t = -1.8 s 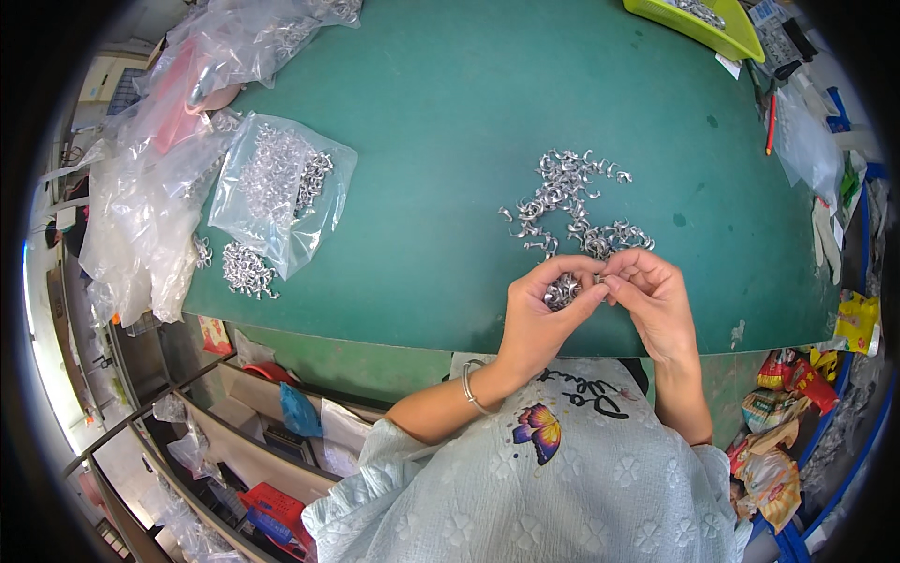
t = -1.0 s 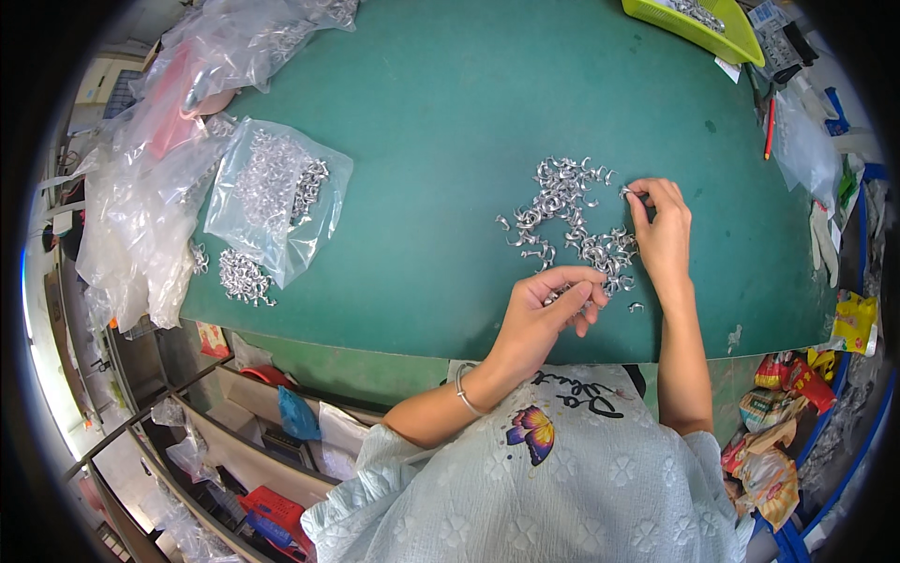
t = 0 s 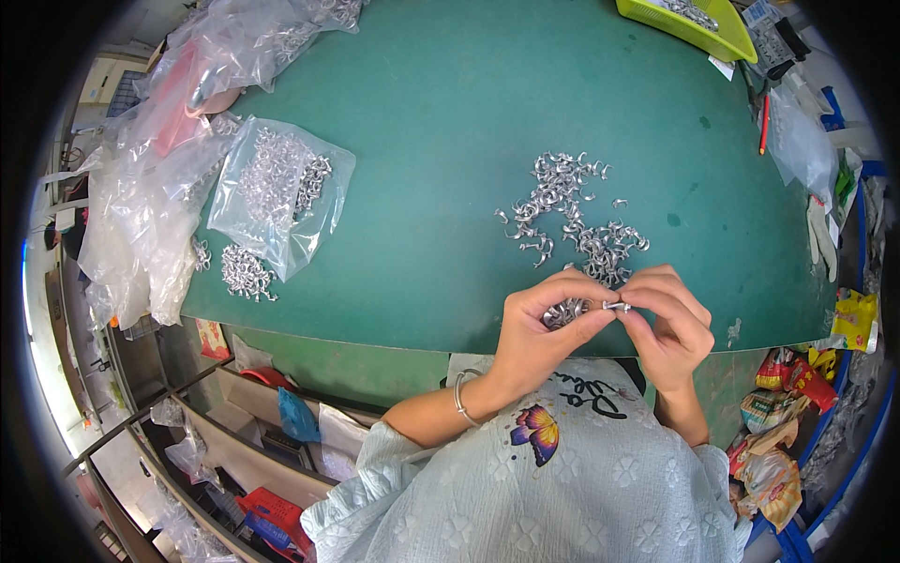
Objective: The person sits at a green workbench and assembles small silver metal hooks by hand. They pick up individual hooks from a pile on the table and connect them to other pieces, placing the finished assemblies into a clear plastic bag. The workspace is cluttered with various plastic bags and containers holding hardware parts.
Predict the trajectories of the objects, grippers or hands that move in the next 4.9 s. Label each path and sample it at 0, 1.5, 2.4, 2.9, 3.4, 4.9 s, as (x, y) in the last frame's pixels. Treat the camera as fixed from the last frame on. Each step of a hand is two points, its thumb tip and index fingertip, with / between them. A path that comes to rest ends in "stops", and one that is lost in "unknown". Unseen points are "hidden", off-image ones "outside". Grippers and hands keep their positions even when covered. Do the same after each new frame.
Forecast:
handful of silver hooks: (564, 312) (560, 294) (555, 285) (554, 279) (559, 290) (568, 285)
small silver hook: (619, 203) (612, 263) hidden hidden hidden hidden
small silver hook: (605, 170) (605, 170) (605, 170) (603, 171) (601, 274) hidden
left hand: (605, 316)/(611, 298) (596, 288)/(596, 272) (582, 275)/(590, 278) (586, 271)/(595, 263) (597, 290)/(597, 273) (585, 245)/(597, 252)
right hand: (616, 308)/(628, 293) (626, 269)/(617, 249) (613, 260)/(611, 250) (613, 188)/(614, 176) (611, 288)/(612, 274) (625, 184)/(619, 171)

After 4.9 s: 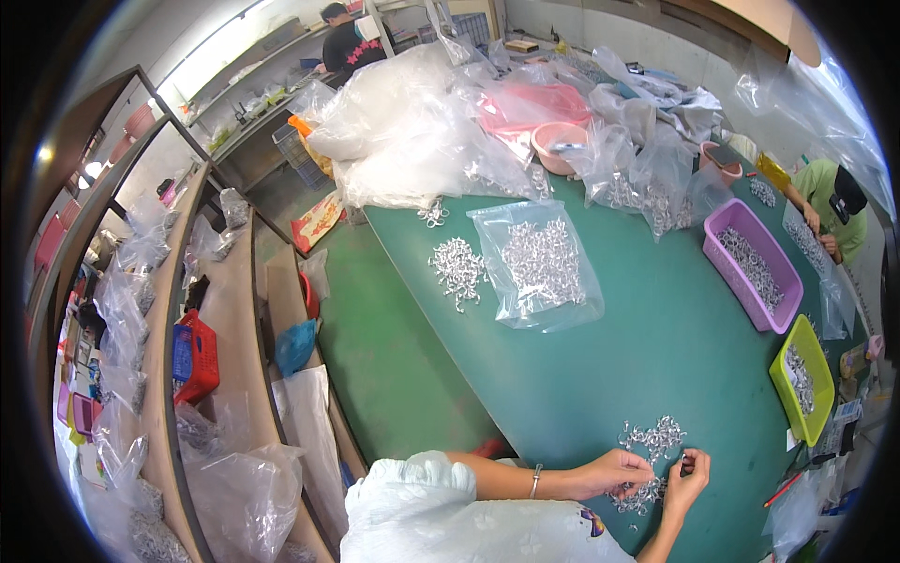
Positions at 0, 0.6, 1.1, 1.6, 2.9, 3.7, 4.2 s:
handful of silver hooks: (620, 486) hidden hidden (641, 499) (612, 483) (616, 465) (622, 476)
small silver hook: (683, 455) (663, 479) (658, 491) (660, 515) hidden hidden hidden
small silver hook: hidden hidden hidden hidden hidden (662, 460) (646, 490)
left hand: (650, 473)/(649, 482) (655, 480)/(657, 480) (655, 504)/(652, 507) (653, 516)/(656, 513) (634, 467)/(636, 478) (637, 475)/(642, 473) (642, 491)/(648, 488)
right hand: (682, 465)/(687, 455) (664, 485)/(666, 474) (658, 508)/(663, 493) (655, 521)/(664, 511) (629, 481)/(644, 461) (664, 463)/(667, 459) (645, 499)/(650, 489)

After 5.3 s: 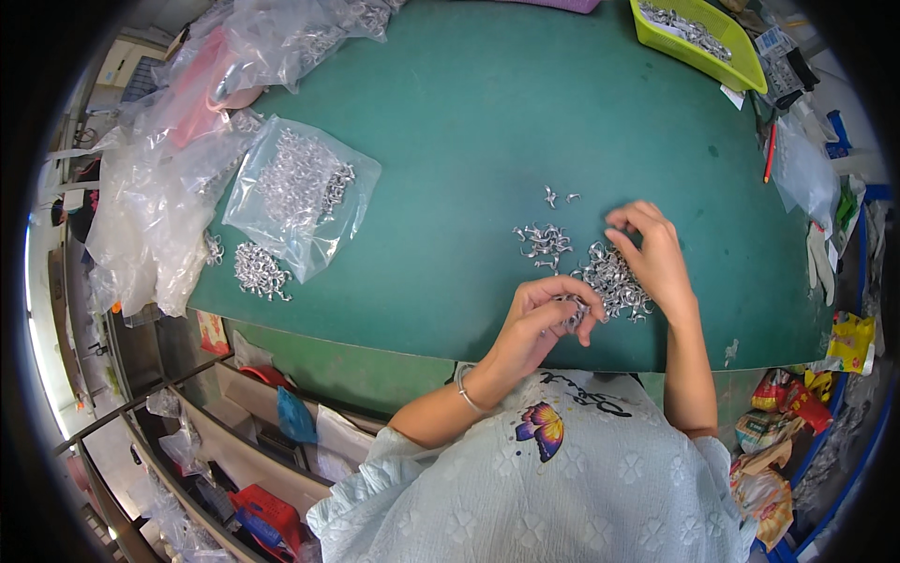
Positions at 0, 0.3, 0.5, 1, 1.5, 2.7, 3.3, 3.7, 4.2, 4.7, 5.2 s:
handful of silver hooks: (571, 314) (565, 322) (564, 317) (560, 319) (547, 295) (567, 321) (552, 290) (550, 291) (561, 298) (559, 304) (554, 313)
small silver hook: (572, 197) (574, 202) (578, 204) (578, 205) (577, 207) (582, 205) (602, 258) (595, 271) (606, 286) (608, 298) (604, 303)
small silver hook: (550, 200) (550, 200) (550, 200) (562, 206) (592, 259) hidden hidden hidden hidden hidden hidden
left hand: (579, 297)/(594, 301) (584, 290)/(599, 303) (583, 285)/(598, 288) (579, 287)/(591, 288) (577, 279)/(576, 264) (567, 283)/(577, 304) (580, 279)/(583, 270) (582, 284)/(585, 275) (591, 295)/(596, 286) (593, 303)/(601, 291) (591, 306)/(599, 287)
right hand: (613, 237)/(615, 221) (582, 203)/(584, 194) (589, 212)/(592, 203) (568, 208)/(569, 198) (601, 257)/(592, 243) (588, 209)/(586, 199) (604, 266)/(604, 251) (598, 281)/(601, 267) (598, 298)/(615, 283) (599, 310)/(619, 296) (601, 307)/(619, 300)

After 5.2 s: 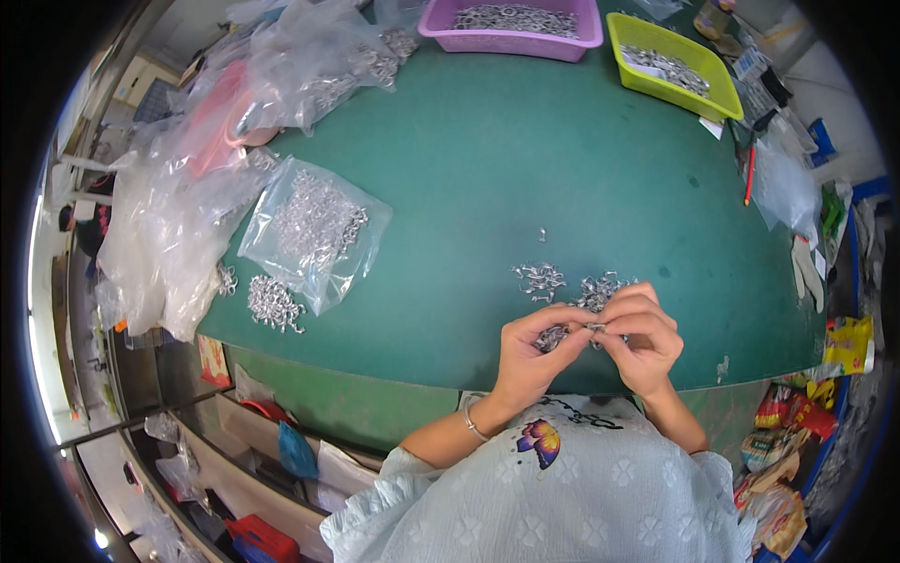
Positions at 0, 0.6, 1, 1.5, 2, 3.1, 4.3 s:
handful of silver hooks: (551, 338) (533, 341) (520, 343) (502, 345) (501, 352) (482, 335) (497, 330)
pile of loose silver hooks: (582, 293) (582, 293) (582, 293) (582, 293) (582, 293) (602, 308) (572, 317)
small silver hook: (595, 327) (337, 323) hidden hidden hidden hidden hidden
small silver hook: hidden hidden (543, 249) (549, 324) (551, 332) hidden hidden
left hand: (583, 330)/(590, 313) (328, 325)/(329, 321) (315, 317)/(315, 308) (543, 333)/(539, 313) (529, 331)/(528, 315) (467, 297)/(486, 314) (522, 314)/(528, 303)
right hand: (592, 331)/(607, 323) (556, 244)/(548, 231) (556, 251)/(550, 245) (556, 327)/(553, 319) (561, 328)/(561, 321) (540, 298)/(548, 284) (547, 307)/(547, 297)

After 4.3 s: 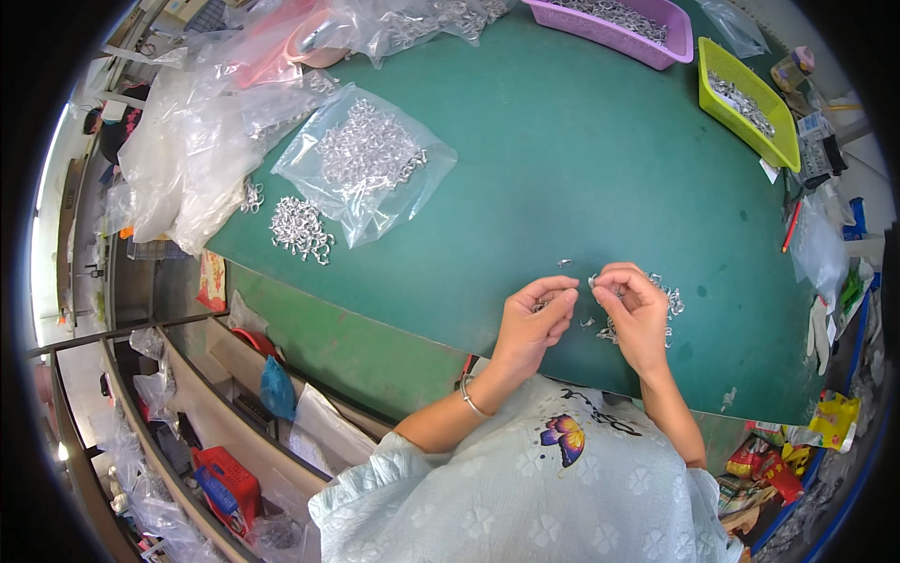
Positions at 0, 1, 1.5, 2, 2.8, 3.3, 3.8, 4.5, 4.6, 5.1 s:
handful of silver hooks: (540, 304) (537, 321) (542, 320) (532, 313) (545, 316) (545, 320) (553, 322) (558, 320) (560, 314) (564, 326)
small silver hook: (565, 262) (564, 261) (566, 256) (569, 263) (587, 300) (590, 311) hidden hidden hidden hidden
small silver hook: hidden hidden hidden hidden hidden hidden (602, 296) (607, 303) (604, 307) (604, 320)
left hand: (570, 294)/(575, 285) (544, 285)/(547, 307) (549, 282)/(563, 292) (533, 276)/(549, 289) (581, 308)/(580, 291) (582, 315)/(582, 307) (559, 293)/(575, 305) (578, 302)/(592, 300) (590, 311)/(596, 301) (600, 329)/(604, 317)
right hand: (594, 293)/(597, 283) (571, 269)/(570, 255) (581, 262)/(575, 252) (581, 262)/(576, 253) (593, 307)/(597, 289) (593, 319)/(596, 305) (611, 304)/(618, 293) (611, 313)/(615, 301) (610, 319)/(613, 304) (611, 322)/(618, 309)

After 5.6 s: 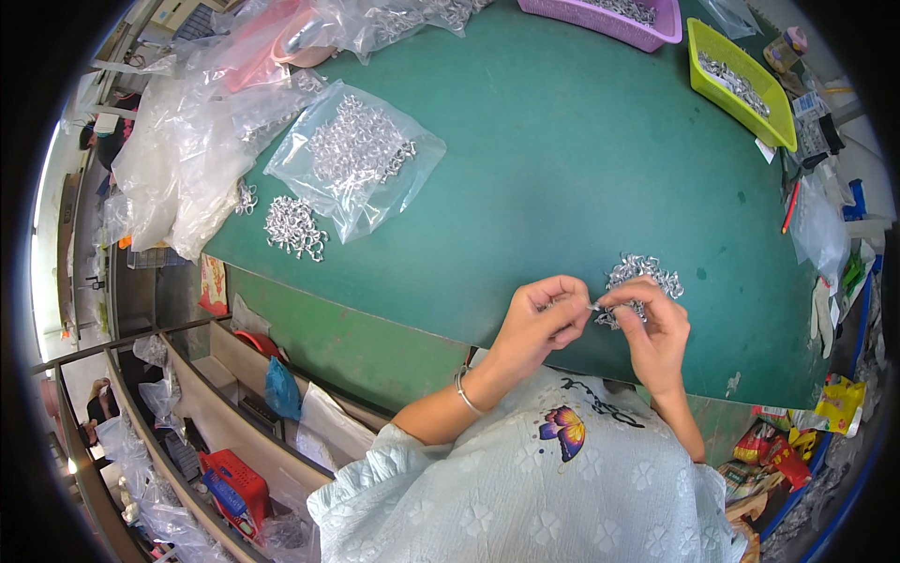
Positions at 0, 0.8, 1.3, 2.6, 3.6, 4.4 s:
handful of silver hooks: (555, 306) (549, 297) (565, 320) (552, 317) (562, 326) (578, 306)
pile of loose silver hooks: (641, 284) (641, 284) (641, 284) (613, 290) (623, 288) (623, 288)
small silver hook: hidden (600, 299) (608, 316) hidden hidden hidden
small silver hook: hidden hidden hidden (676, 269) (676, 266) (618, 292)
left hand: (581, 302)/(584, 304) (579, 295)/(582, 291) (599, 324)/(601, 316) (544, 266)/(569, 306) (581, 291)/(594, 294) (612, 301)/(609, 299)
right hand: (609, 310)/(615, 296) (602, 311)/(606, 300) (610, 317)/(608, 314) (636, 295)/(640, 282) (677, 270)/(680, 266) (623, 299)/(627, 282)

